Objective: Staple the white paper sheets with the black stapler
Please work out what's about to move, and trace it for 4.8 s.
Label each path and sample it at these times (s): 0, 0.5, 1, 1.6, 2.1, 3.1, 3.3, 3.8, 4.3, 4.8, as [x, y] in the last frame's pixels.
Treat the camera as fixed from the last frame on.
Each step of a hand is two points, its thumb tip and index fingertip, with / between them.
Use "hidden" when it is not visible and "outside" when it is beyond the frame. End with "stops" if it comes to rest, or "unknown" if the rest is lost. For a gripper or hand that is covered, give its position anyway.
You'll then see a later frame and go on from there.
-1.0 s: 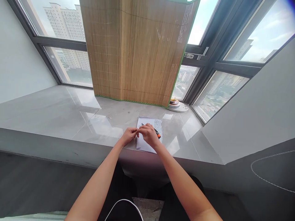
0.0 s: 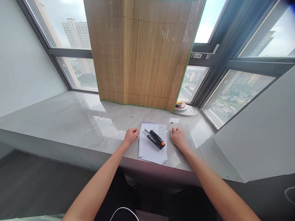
black stapler: [156, 139] [156, 139] [156, 139] [157, 137] [156, 138] [161, 137] [157, 138] [169, 137] [178, 142] [169, 141]
left hand: [139, 129]/[138, 134] [133, 122]/[136, 120] [134, 126]/[135, 125] [144, 131]/[147, 128] [147, 134]/[149, 134] [148, 137]/[148, 134] [149, 142]/[149, 131] [149, 139]/[149, 136] [149, 140]/[150, 136] [154, 148]/[159, 146]
right hand: [172, 130]/[172, 132] [173, 131]/[172, 133] [171, 130]/[170, 132] [158, 141]/[157, 136] [158, 141]/[157, 136] [162, 138]/[161, 134] [158, 141]/[156, 136] [172, 140]/[170, 134] [179, 144]/[177, 140] [171, 142]/[166, 137]

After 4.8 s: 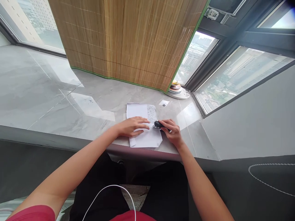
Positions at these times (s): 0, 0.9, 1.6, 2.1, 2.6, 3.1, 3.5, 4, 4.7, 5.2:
black stapler: [160, 125] [157, 125] [157, 125] [156, 125] [163, 122] [153, 113] [147, 117] [165, 126] stops
stack of white paper sheets: [143, 125] [144, 126] [144, 126] [144, 126] [144, 126] [144, 126] [144, 126] [144, 126] [137, 121] [116, 118]
left hand: [142, 133]/[148, 131] [145, 137]/[151, 133] [144, 135]/[152, 133] [144, 136]/[152, 134] [143, 135]/[151, 128] [137, 119]/[138, 119] [125, 107]/[125, 112] [120, 108]/[121, 111] [102, 112]/[107, 109] [97, 108]/[102, 105]
right hand: [162, 126]/[157, 121] [160, 128]/[153, 122] [161, 128]/[153, 122] [161, 128]/[153, 123] [163, 124]/[163, 116] [153, 115]/[155, 111] [149, 122]/[149, 118] [174, 116]/[172, 115] [140, 104]/[140, 99] [120, 100]/[124, 94]

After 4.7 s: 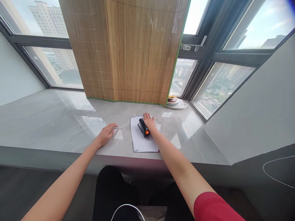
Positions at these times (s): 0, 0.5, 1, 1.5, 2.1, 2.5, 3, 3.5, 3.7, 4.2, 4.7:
black stapler: [144, 128] [144, 128] [144, 128] [148, 128] [151, 132] [151, 132] [139, 133] [138, 131] [144, 132] [154, 136] [154, 136]
stack of white paper sheets: [144, 134] [126, 134] [148, 137] stops
left hand: [114, 130]/[118, 127] [110, 127]/[114, 124] [121, 131]/[125, 129] [138, 135]/[141, 130] [138, 135]/[139, 129] [131, 128]/[133, 125] [126, 126]/[130, 126] [127, 127]/[129, 127] [128, 127]/[131, 127] [140, 134]/[138, 131] [133, 128]/[135, 132]
right hand: [145, 119]/[144, 115] [128, 118]/[130, 112] [149, 122]/[151, 116] [147, 132]/[150, 131] [160, 129]/[156, 127] [161, 128]/[157, 126] [144, 135]/[138, 132] [143, 136]/[135, 133] [149, 134]/[145, 129] [140, 137]/[136, 134] [151, 125]/[149, 121]

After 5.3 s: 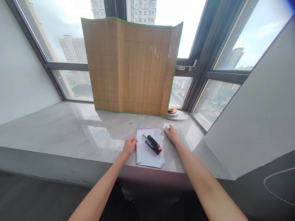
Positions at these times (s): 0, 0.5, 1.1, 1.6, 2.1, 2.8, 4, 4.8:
left hand: [136, 138]/[137, 142] [131, 126]/[132, 123] [130, 136]/[132, 135] [135, 141]/[139, 137] [141, 145]/[143, 144] [141, 145]/[143, 145] [135, 139]/[138, 138] [142, 145]/[143, 145]
right hand: [166, 130]/[167, 126] [167, 134]/[166, 133] [167, 134]/[165, 132] [154, 147]/[153, 141] stops

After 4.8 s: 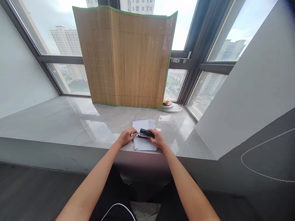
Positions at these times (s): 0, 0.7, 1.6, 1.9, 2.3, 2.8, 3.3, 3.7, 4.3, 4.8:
black stapler: [147, 134] [149, 132] [156, 134] [168, 136] [162, 136] [166, 134] [161, 134] [158, 133] stops
left hand: [136, 134]/[138, 134] [135, 133]/[137, 134] [138, 135]/[137, 133] [141, 140]/[144, 136] [141, 139]/[144, 136] [151, 145]/[157, 140] stops
right hand: [148, 136]/[146, 131] [151, 135]/[149, 130] [159, 135]/[157, 129] [169, 137]/[167, 132] [163, 136]/[160, 131] [166, 134]/[163, 130] [161, 134]/[157, 129] [161, 134]/[156, 128] [160, 134]/[154, 129] [160, 135]/[153, 130]

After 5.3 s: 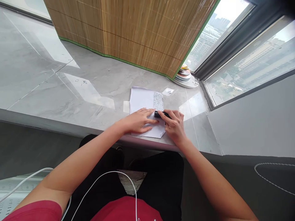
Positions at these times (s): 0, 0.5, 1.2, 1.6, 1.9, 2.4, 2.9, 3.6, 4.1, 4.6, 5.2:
black stapler: [161, 115] [162, 113] [165, 113] [167, 112] [170, 112] [173, 114] stops
left hand: [152, 128]/[159, 124] [151, 127]/[159, 123] [151, 124]/[158, 119] [150, 122]/[156, 117] [150, 122]/[157, 114] [145, 115]/[153, 112] [142, 123]/[144, 124] [145, 125]/[147, 125] [105, 89]/[108, 91] [68, 76]/[71, 77] [74, 94]/[71, 89]
right hand: [167, 120]/[157, 111] [168, 118]/[161, 108] [171, 116]/[165, 107] [174, 116]/[168, 106] [176, 115]/[172, 105] [160, 119]/[156, 116] [158, 127]/[155, 127] [153, 140]/[148, 142] [159, 129]/[154, 129] [122, 117]/[117, 117] [82, 88]/[79, 82]

